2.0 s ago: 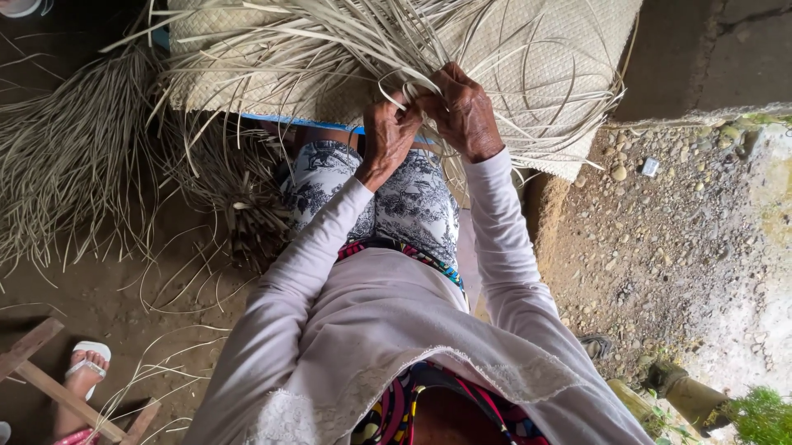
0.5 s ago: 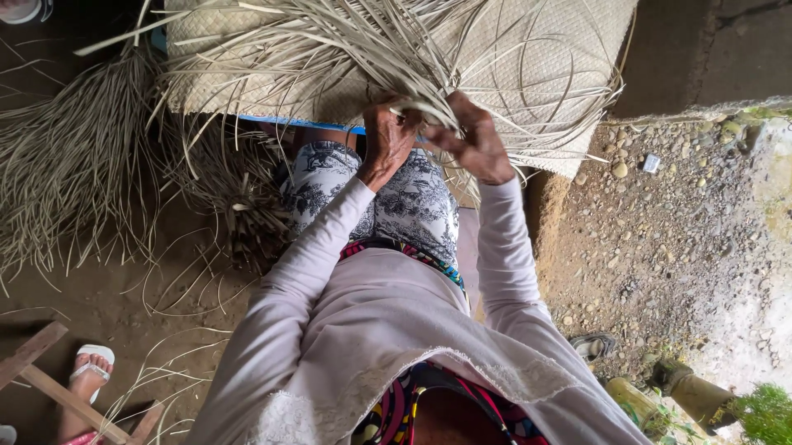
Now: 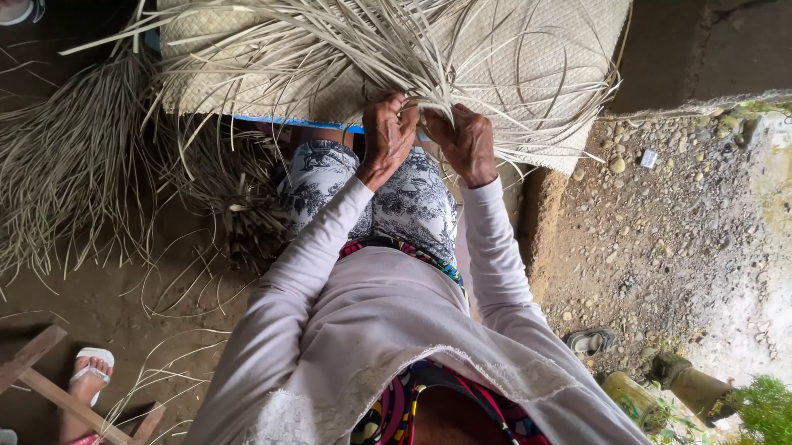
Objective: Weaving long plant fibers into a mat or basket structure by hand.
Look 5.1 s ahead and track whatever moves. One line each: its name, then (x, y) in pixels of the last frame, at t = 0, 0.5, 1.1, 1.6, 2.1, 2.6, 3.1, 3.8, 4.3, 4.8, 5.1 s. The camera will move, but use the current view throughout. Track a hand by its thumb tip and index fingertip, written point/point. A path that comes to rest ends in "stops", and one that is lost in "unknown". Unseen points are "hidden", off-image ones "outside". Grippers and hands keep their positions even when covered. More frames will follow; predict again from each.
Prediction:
left hand: (412, 102)/(409, 109) (415, 97)/(417, 106) (403, 129)/(399, 97) (414, 101)/(410, 112) (409, 110)/(406, 109) (421, 100)/(418, 90) (406, 103)/(404, 100) (410, 97)/(405, 95) (408, 104)/(401, 110) (421, 108)/(416, 107) (418, 107)/(413, 109)
right hand: (423, 120)/(438, 134) (420, 94)/(433, 108) (410, 100)/(427, 101) (433, 118)/(427, 119) (431, 123)/(447, 136) (424, 88)/(423, 102) (415, 93)/(426, 103) (417, 91)/(423, 94) (411, 115)/(420, 108) (429, 118)/(432, 125) (428, 121)/(448, 137)

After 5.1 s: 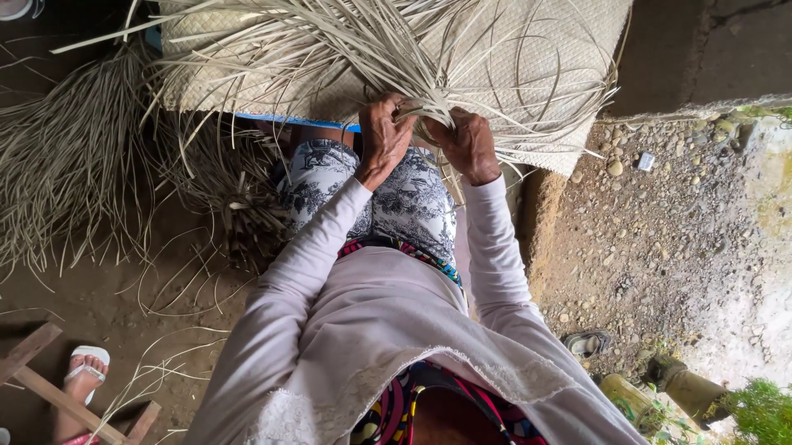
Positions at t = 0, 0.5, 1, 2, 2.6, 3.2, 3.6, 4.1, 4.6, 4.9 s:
right hand: (427, 120)/(447, 136) (426, 104)/(431, 106) (420, 87)/(432, 90) (420, 117)/(441, 133) (423, 126)/(435, 137) (428, 105)/(426, 101) (420, 86)/(422, 88) (418, 121)/(425, 116) (426, 129)/(444, 137) (417, 123)/(418, 122)

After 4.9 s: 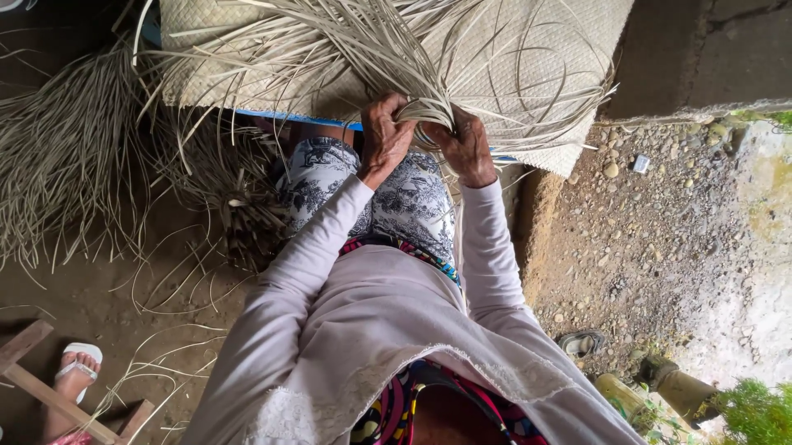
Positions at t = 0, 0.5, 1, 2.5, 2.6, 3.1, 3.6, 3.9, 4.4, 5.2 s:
partly woven fiber piece: (426, 109) (418, 91) (418, 95) (421, 89) (423, 89) (425, 92) (436, 95) (438, 94) (432, 101) (423, 87)
left hand: (419, 108)/(411, 111) (421, 109)/(405, 117) (427, 109)/(410, 86) (427, 114)/(403, 91) (425, 110)/(397, 100) (410, 67)/(390, 69) (426, 86)/(416, 80) (422, 93)/(421, 86) (396, 2)/outside (297, 35)/(287, 52)
right hand: (417, 121)/(418, 120) (418, 89)/(439, 100) (415, 98)/(426, 93) (428, 90)/(437, 109) (426, 103)/(445, 111) (430, 102)/(436, 96) (488, 81)/(531, 46) (401, 147)/(434, 98) (447, 138)/(453, 120) (414, 142)/(448, 87)

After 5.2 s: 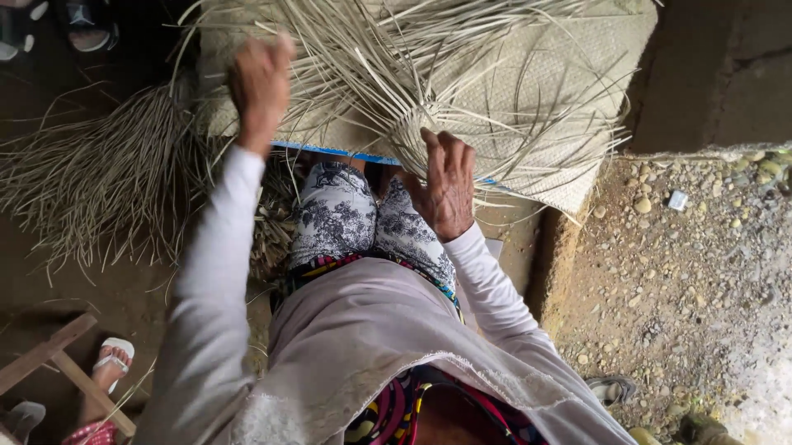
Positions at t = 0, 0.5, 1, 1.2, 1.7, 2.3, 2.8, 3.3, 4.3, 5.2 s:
partly woven fiber piece: (415, 124) (412, 128) (413, 131) (410, 132) (411, 130) (411, 130) (411, 130) (411, 130) (411, 130) (400, 136)
fiber bundle with brown ends: (270, 222) (270, 222) (270, 222) (254, 249) (247, 233) (302, 178) (258, 186) (247, 179) stops
left hand: (298, 79)/(291, 93) (383, 150)/(384, 147) (274, 218)/(260, 227) (271, 233)/(259, 237) (229, 210)/(230, 221) (303, 147)/(301, 170) (292, 168)/(311, 200) (252, 222)/(269, 261) (210, 92)/(211, 116) (33, 116)/(71, 108)
right hand: (391, 176)/(425, 127) (393, 187)/(433, 134) (396, 202)/(438, 142) (399, 203)/(437, 140) (426, 206)/(455, 149) (452, 197)/(481, 148) (427, 164)/(440, 130) (386, 148)/(393, 114) (389, 153)/(394, 122) (404, 161)/(423, 120)

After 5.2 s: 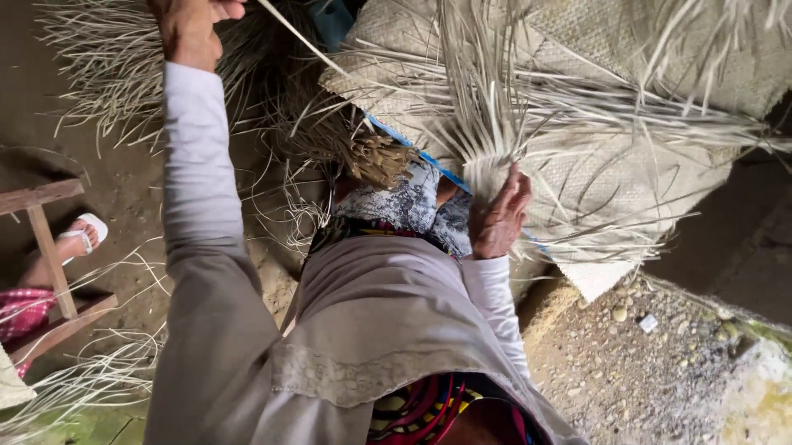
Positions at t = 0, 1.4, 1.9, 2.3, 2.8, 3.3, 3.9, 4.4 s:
partly woven fiber piece: (489, 167) (525, 152) stops
single long fiber strip: (301, 37) hidden hidden hidden hidden (321, 4) (274, 31) (493, 177)
right hand: (480, 191)/(522, 166) (492, 198)/(532, 164) (526, 196)/(565, 166) (532, 199)/(564, 176) (516, 188)/(543, 164) (514, 194)/(531, 173) (531, 189)/(542, 175) (507, 186)/(501, 174)

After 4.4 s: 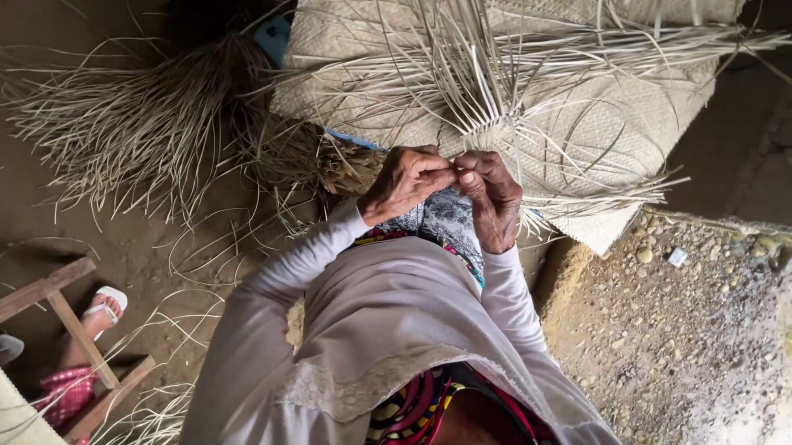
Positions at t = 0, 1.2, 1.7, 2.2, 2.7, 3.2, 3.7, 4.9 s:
single long fiber strip: (450, 166) (315, 98) (197, 19) (395, 108) (425, 142) (424, 163) (465, 121) (443, 142)
left hand: (456, 175)/(450, 182) (260, 81)/(273, 88) (66, 24)/(65, 37) (408, 79)/(414, 79) (438, 109)/(442, 113) (450, 105)/(450, 114) (455, 134)/(449, 148) (348, 93)/(352, 98)
right hand: (464, 173)/(457, 162) (643, 186)/(647, 184) (779, 227)/(786, 214) (562, 211)/(546, 192) (440, 184)/(444, 188) (407, 205)/(414, 210) (493, 141)/(480, 146) (592, 178)/(587, 180)

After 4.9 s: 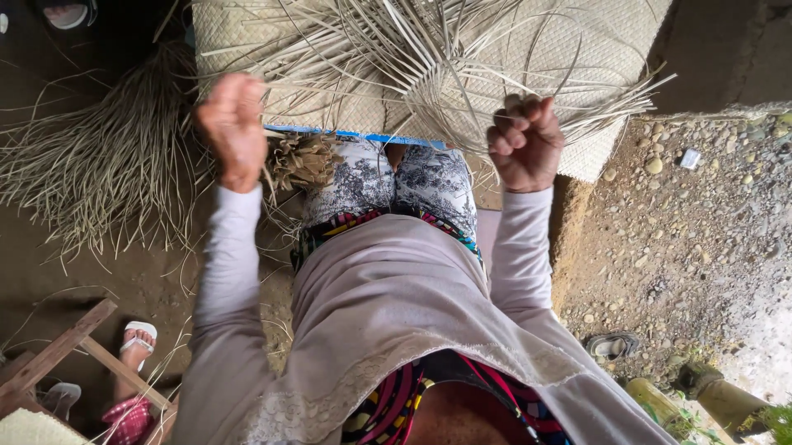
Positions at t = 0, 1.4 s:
single long fiber strip: (371, 109) (422, 69)
left hand: (256, 83)/(265, 86) (399, 88)/(396, 96)
right hand: (542, 107)/(537, 110) (449, 43)/(453, 46)

